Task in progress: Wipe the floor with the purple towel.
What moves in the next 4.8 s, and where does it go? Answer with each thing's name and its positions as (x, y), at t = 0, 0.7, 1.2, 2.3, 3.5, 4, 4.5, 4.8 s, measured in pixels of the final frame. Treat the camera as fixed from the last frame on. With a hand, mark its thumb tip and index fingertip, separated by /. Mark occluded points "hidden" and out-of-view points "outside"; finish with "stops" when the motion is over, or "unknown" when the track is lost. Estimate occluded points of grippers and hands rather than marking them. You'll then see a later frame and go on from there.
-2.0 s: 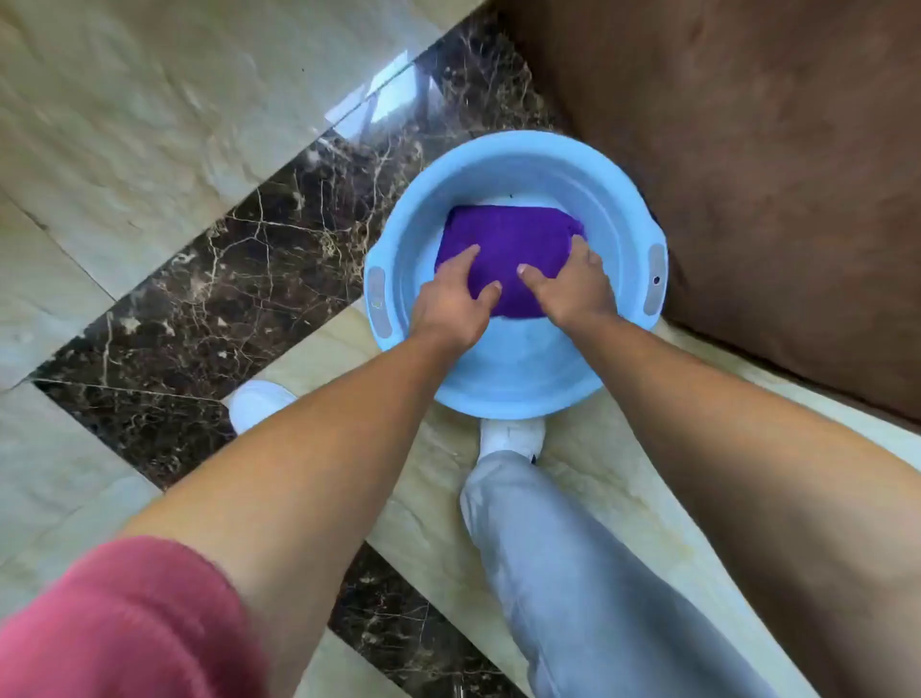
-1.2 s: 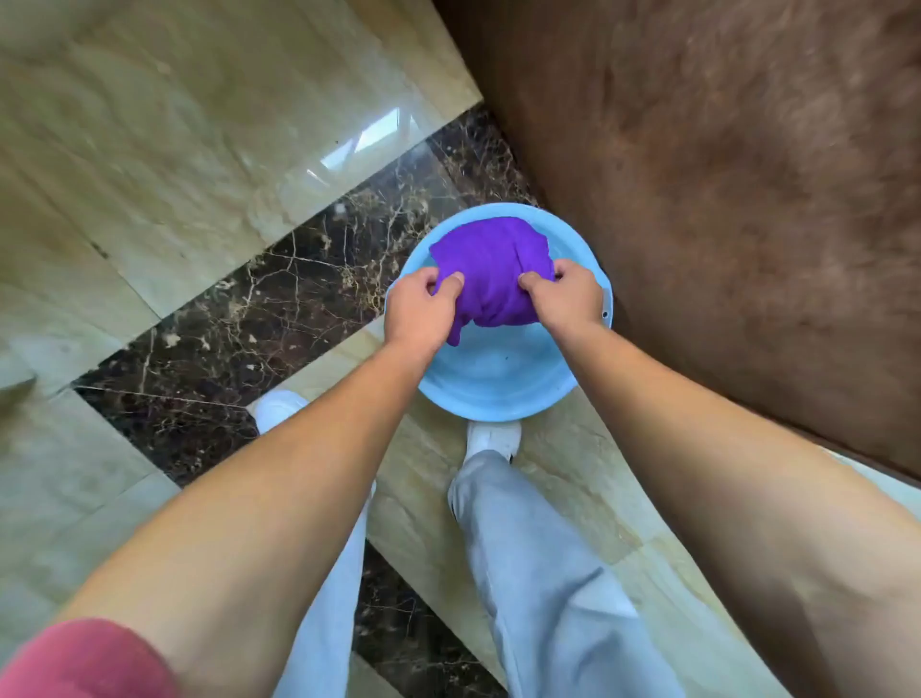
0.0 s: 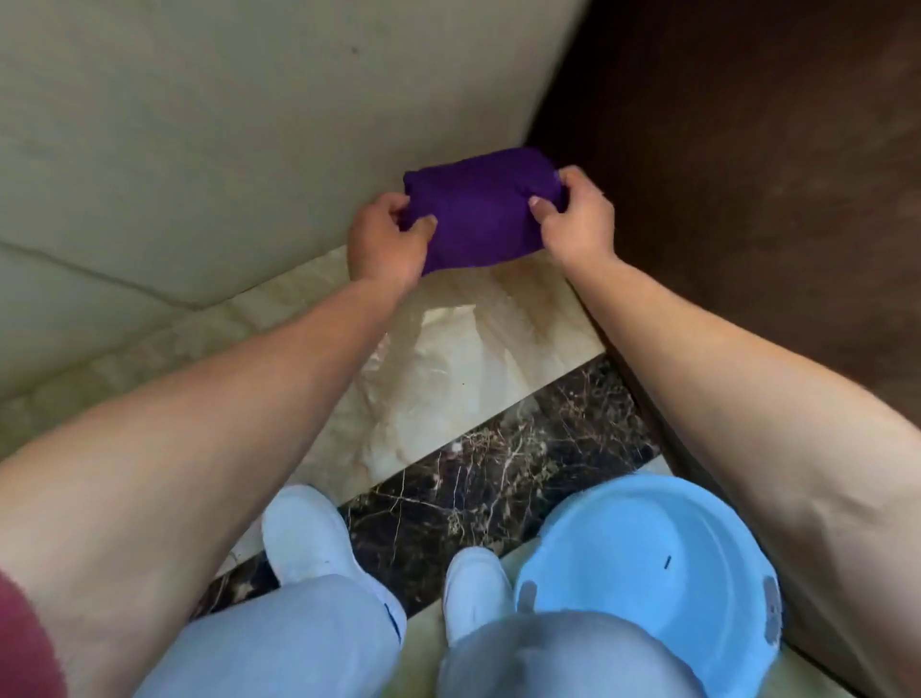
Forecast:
purple towel: (482, 209) (460, 227) (459, 207) (449, 229) (456, 212) (241, 313) (189, 343) (191, 343)
left hand: (429, 220)/(411, 214) (396, 269)/(369, 255) (332, 370)/(294, 331) (334, 380)/(260, 320) (329, 381)/(260, 320) (210, 472)/(140, 438) (181, 516)/(118, 488) (168, 538)/(109, 503)
right hand: (531, 200)/(539, 190) (426, 244)/(465, 216) (424, 220)/(472, 195) (410, 240)/(462, 207) (430, 218)/(482, 190) (196, 330)/(264, 288) (171, 386)/(173, 329) (174, 380)/(170, 332)

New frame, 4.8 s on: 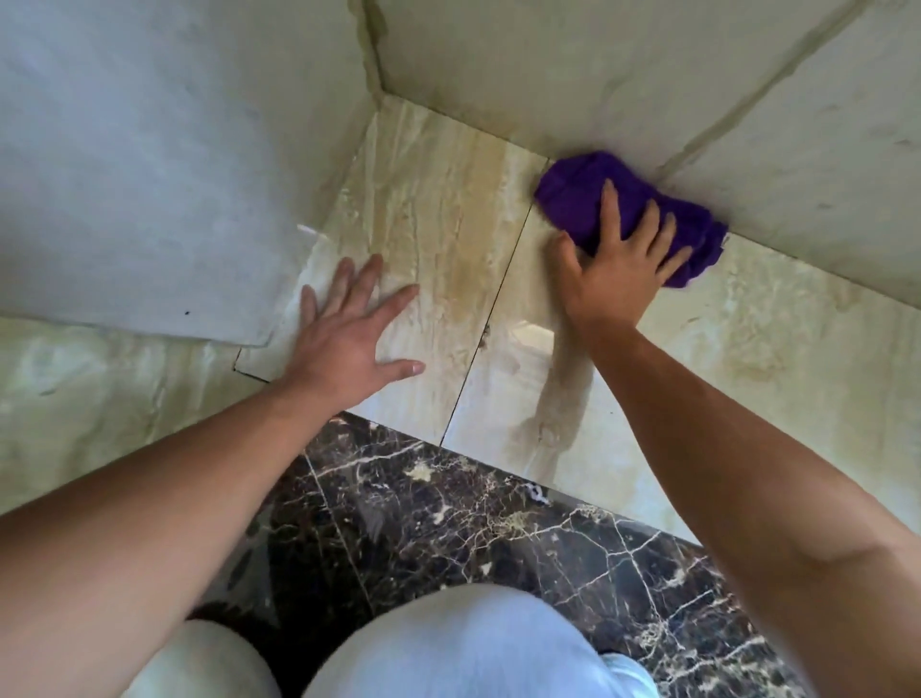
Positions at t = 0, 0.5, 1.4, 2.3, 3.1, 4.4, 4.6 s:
purple towel: (629, 219) (465, 146) (394, 146) (383, 167) (377, 172) (292, 343) (266, 355)
left hand: (423, 364)/(409, 279) (410, 381)/(404, 291) (381, 416)/(380, 321) (364, 448)/(332, 358) (320, 482)/(249, 372) (181, 513)/(140, 433) (154, 526)/(114, 451)
right hand: (567, 234)/(611, 190) (410, 170)/(441, 121) (351, 157)/(391, 110) (357, 185)/(386, 120) (355, 188)/(384, 118) (244, 383)/(299, 305) (214, 373)/(290, 330)

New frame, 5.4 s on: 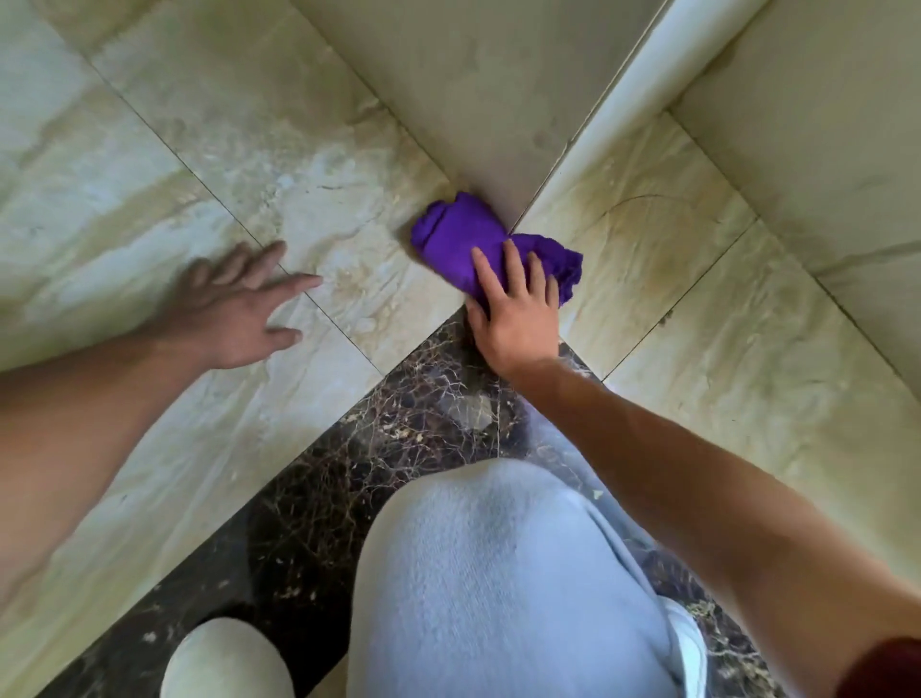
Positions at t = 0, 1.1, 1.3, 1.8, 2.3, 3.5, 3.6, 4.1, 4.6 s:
purple towel: (495, 255) (434, 196) (428, 188) (407, 163) outside outside outside outside outside
left hand: (300, 330)/(313, 266) (269, 280)/(266, 191) (222, 260)/(195, 159) (209, 205)/(197, 121) (193, 229)/(197, 126) (96, 155)/(17, 62) (95, 154)/(17, 62) (88, 167)/(10, 55) (90, 169)/(18, 54)
right hand: (471, 299)/(482, 252) (399, 256)/(400, 204) (408, 236)/(401, 186) (411, 211)/(394, 164) (275, 38)/outside outside outside outside outside

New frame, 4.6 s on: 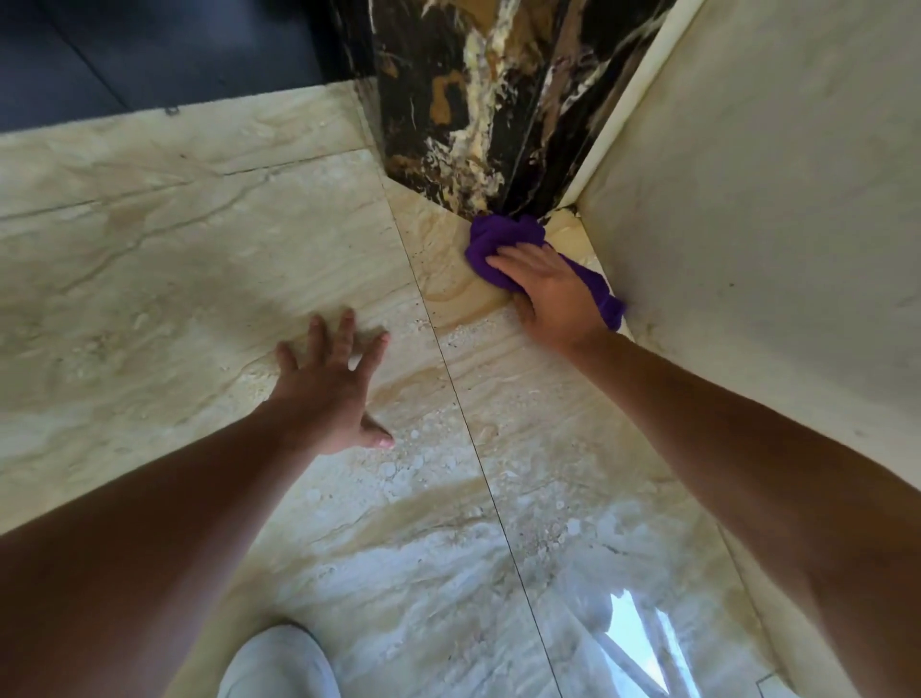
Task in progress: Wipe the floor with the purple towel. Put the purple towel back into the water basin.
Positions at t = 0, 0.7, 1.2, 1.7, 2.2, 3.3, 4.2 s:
purple towel: (541, 268) (391, 197) (514, 256) (409, 206) (561, 255) (841, 296) hidden
left hand: (395, 443)/(386, 324) (357, 429)/(322, 306) (358, 432)/(324, 307) (362, 433)/(327, 310) (359, 431)/(327, 308) (855, 222)/(759, 276) unknown
right hand: (521, 294)/(494, 256) (358, 224)/(347, 192) (500, 287)/(475, 256) (422, 237)/(378, 217) (551, 289)/(526, 254) outside unknown

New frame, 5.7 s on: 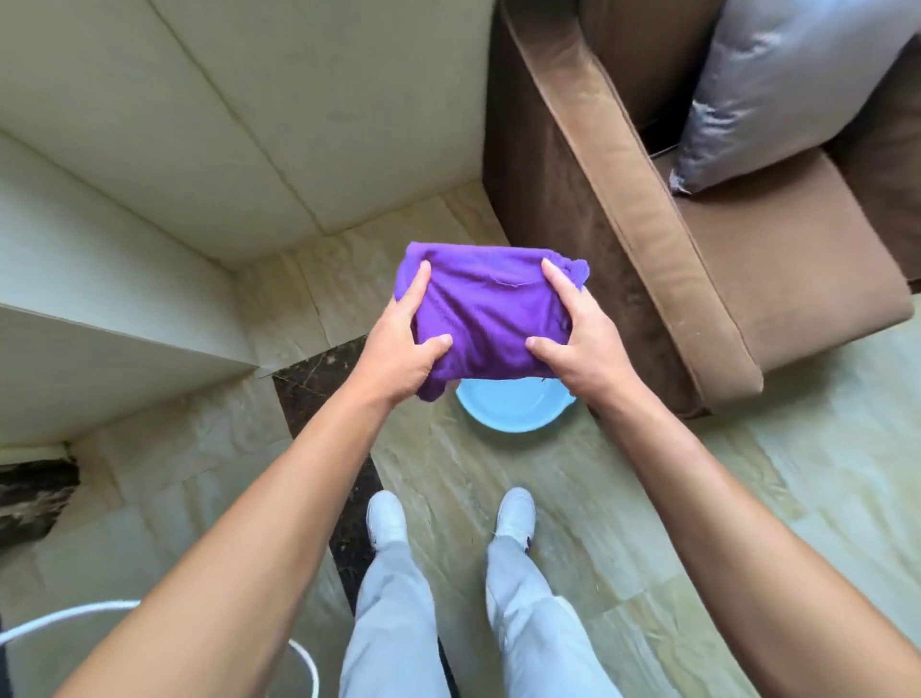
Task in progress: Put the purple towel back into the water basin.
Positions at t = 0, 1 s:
purple towel: (489, 312) (512, 370)
left hand: (442, 341)/(420, 263) (487, 381)/(488, 349)
right hand: (526, 347)/(541, 264) (534, 383)/(541, 351)

